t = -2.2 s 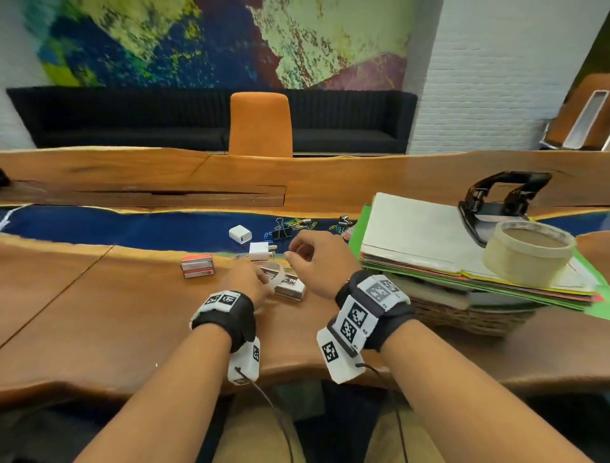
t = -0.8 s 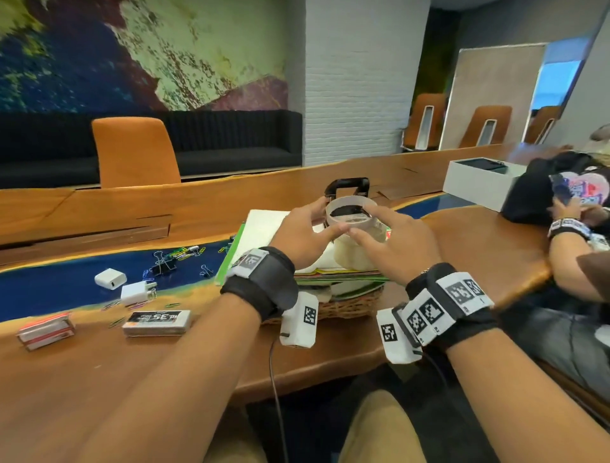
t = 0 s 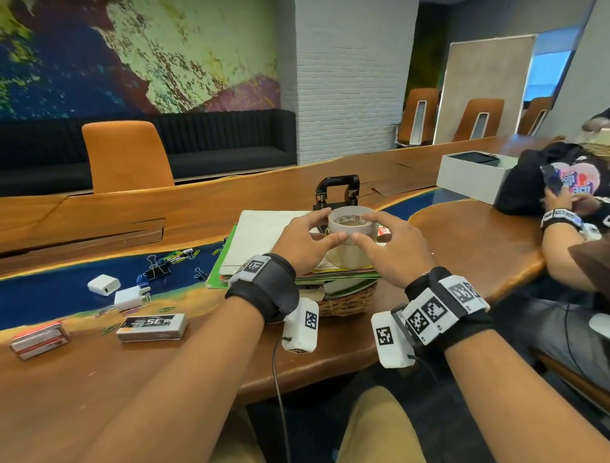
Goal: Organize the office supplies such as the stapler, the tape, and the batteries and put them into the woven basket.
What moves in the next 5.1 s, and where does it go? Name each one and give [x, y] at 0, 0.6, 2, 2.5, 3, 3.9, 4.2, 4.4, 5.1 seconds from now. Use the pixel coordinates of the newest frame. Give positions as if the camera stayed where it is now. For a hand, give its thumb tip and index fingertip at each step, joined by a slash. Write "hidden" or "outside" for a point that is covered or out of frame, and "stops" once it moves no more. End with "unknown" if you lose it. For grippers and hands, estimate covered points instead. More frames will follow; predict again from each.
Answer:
clear tape roll: [351, 221] [353, 221] [353, 221] [348, 219] [343, 217] [348, 224] [359, 224] [366, 224] [366, 224]
white plug charger: [131, 298] [131, 298] [141, 207] [315, 178] [348, 211] hidden hidden hidden hidden
left hand: [345, 233]/[329, 206] [250, 218]/[249, 211] [144, 221]/[140, 205] [344, 225]/[317, 182] [371, 230]/[338, 205] [367, 224]/[334, 194] [268, 188]/[268, 187] [182, 238]/[181, 236] [115, 286]/[111, 276]
right hand: [354, 231]/[361, 212] [218, 212]/[221, 198] [124, 207]/[137, 177] [316, 169]/[318, 148] [353, 208]/[351, 195] [325, 203]/[348, 200] [222, 160]/[236, 167] [146, 208]/[161, 214] [113, 262]/[123, 265]

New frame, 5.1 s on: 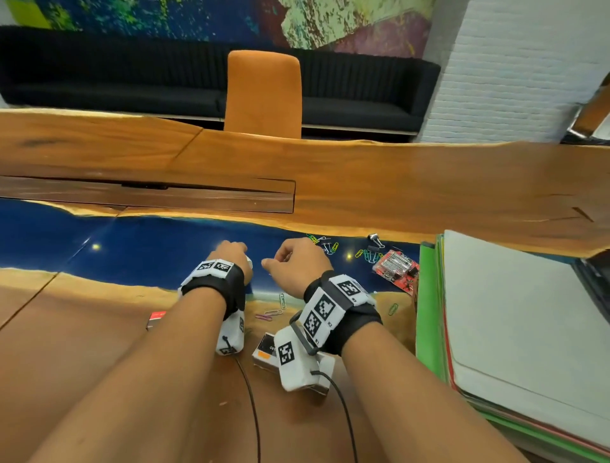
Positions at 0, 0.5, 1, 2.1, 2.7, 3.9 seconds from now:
small white USB charger: [248, 262] [323, 231] outside hidden hidden hidden
left hand: [247, 267]/[244, 251] [333, 238]/[324, 190] outside outside outside [387, 307]/[402, 317]
right hand: [263, 259]/[274, 266] [329, 210]/[342, 183] outside outside outside [425, 324]/[435, 313]

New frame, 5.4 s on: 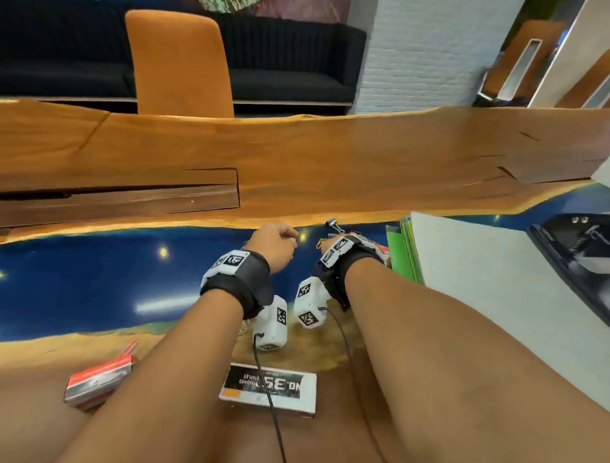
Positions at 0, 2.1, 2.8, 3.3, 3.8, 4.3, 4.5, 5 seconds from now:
red battery pack: [383, 252] [556, 258] [519, 273] [519, 273] [519, 273] [521, 248] [531, 206] [487, 135]
woven basket piled with papers and supplies: [505, 305] [505, 305] [505, 305] [505, 305] [477, 348] [487, 333] [502, 298] [472, 207]
left hand: [290, 243]/[301, 242] [579, 255]/[494, 273] [507, 315]/[416, 299] [465, 323]/[437, 324] [454, 298]/[447, 307] [454, 278]/[446, 283] [461, 232]/[457, 244] [436, 147]/[432, 161]
right hand: [329, 248]/[336, 247] [510, 280]/[497, 279] outside outside outside outside outside [584, 162]/[566, 173]

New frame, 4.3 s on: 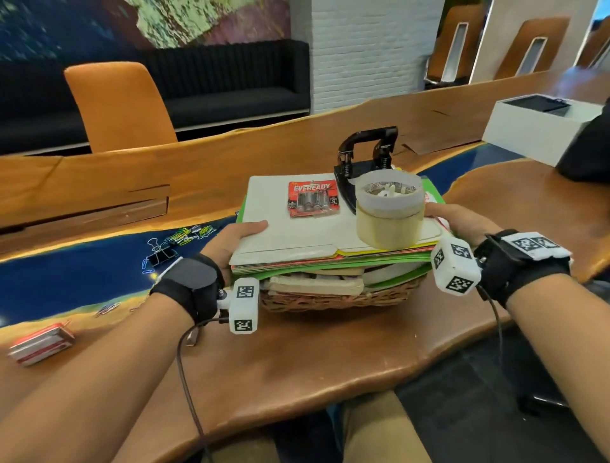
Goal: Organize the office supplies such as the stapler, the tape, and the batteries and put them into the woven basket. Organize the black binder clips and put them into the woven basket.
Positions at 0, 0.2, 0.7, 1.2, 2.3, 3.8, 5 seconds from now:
red battery pack: [314, 198] [318, 168] [325, 122] [316, 133] [298, 147] stops
woven basket piled with papers and supplies: [335, 269] [343, 236] [338, 171] [328, 174] [323, 191] stops
white and black No.35 staple box: [193, 335] [193, 335] hidden hidden hidden [233, 250] [284, 133]
left hand: [267, 226]/[272, 232] [271, 195]/[278, 204] [289, 139]/[292, 149] [287, 149]/[290, 157] [251, 130]/[238, 144] [241, 267]/[231, 244] [283, 137]/[276, 130]
right hand: [410, 213]/[411, 224] [414, 182]/[413, 193] [396, 130]/[393, 141] [369, 138]/[373, 148] [376, 142]/[396, 164] [236, 265]/[241, 250] [294, 139]/[296, 135]

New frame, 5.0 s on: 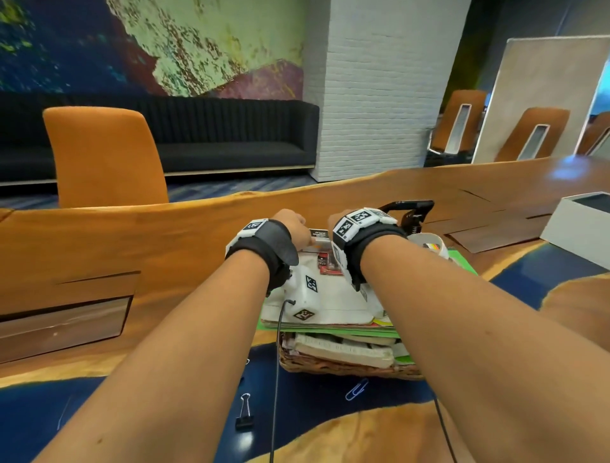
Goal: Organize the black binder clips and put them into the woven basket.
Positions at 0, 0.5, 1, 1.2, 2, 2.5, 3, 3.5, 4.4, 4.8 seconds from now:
clear tape roll: [428, 244] [386, 264] [346, 283] [357, 247] [411, 256] [417, 256] [425, 252] stops
white and black No.35 staple box: [319, 236] [325, 241] [332, 246] stops
black binder clip: outside outside outside outside outside outside outside outside outside [228, 403]
left hand: [315, 239]/[304, 223] [329, 251]/[331, 239] [329, 304]/[319, 297] [346, 284]/[332, 271] [399, 246]/[392, 259] [402, 232]/[399, 261] outside outside outside outside
right hand: [338, 252]/[341, 244] [342, 254]/[348, 246] [399, 311]/[391, 281] [403, 280]/[394, 222] [452, 272]/[447, 262] [468, 264]/[464, 235] outside outside outside outside

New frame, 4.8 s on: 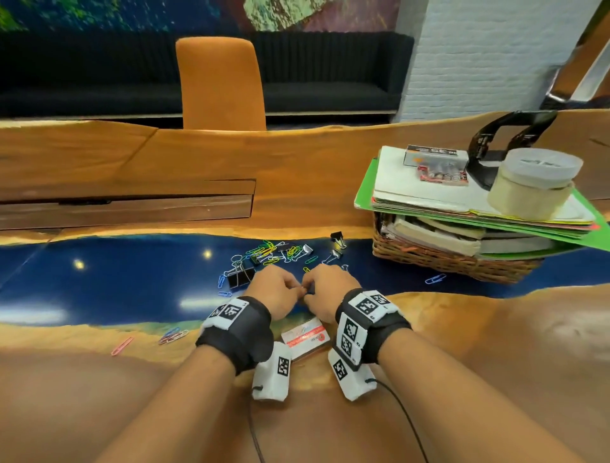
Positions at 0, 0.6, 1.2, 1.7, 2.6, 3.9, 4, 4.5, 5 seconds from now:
black binder clip: [346, 251] [420, 160] [437, 190] [437, 190] [437, 190] [437, 190] [437, 190] [437, 190] hidden
black binder clip: [344, 274] [344, 274] hidden hidden [387, 187] [409, 187] stops
black binder clip: [335, 255] hidden hidden hidden hidden [333, 259] [334, 256] [343, 230] [436, 189]
left hand: [302, 288]/[304, 298] [385, 199]/[389, 192] [361, 276]/[362, 268] [343, 275]/[346, 277] [356, 214]/[360, 197] [312, 260]/[323, 247] [313, 261]/[323, 246] [328, 223]/[341, 205] [356, 224]/[366, 215]
right hand: [305, 297]/[300, 298] [419, 174]/[424, 175] [382, 225]/[381, 226] [354, 277]/[352, 271] [390, 192]/[383, 177] [337, 263]/[322, 257] [339, 263]/[324, 259] [342, 237]/[345, 232] [446, 187]/[445, 184]

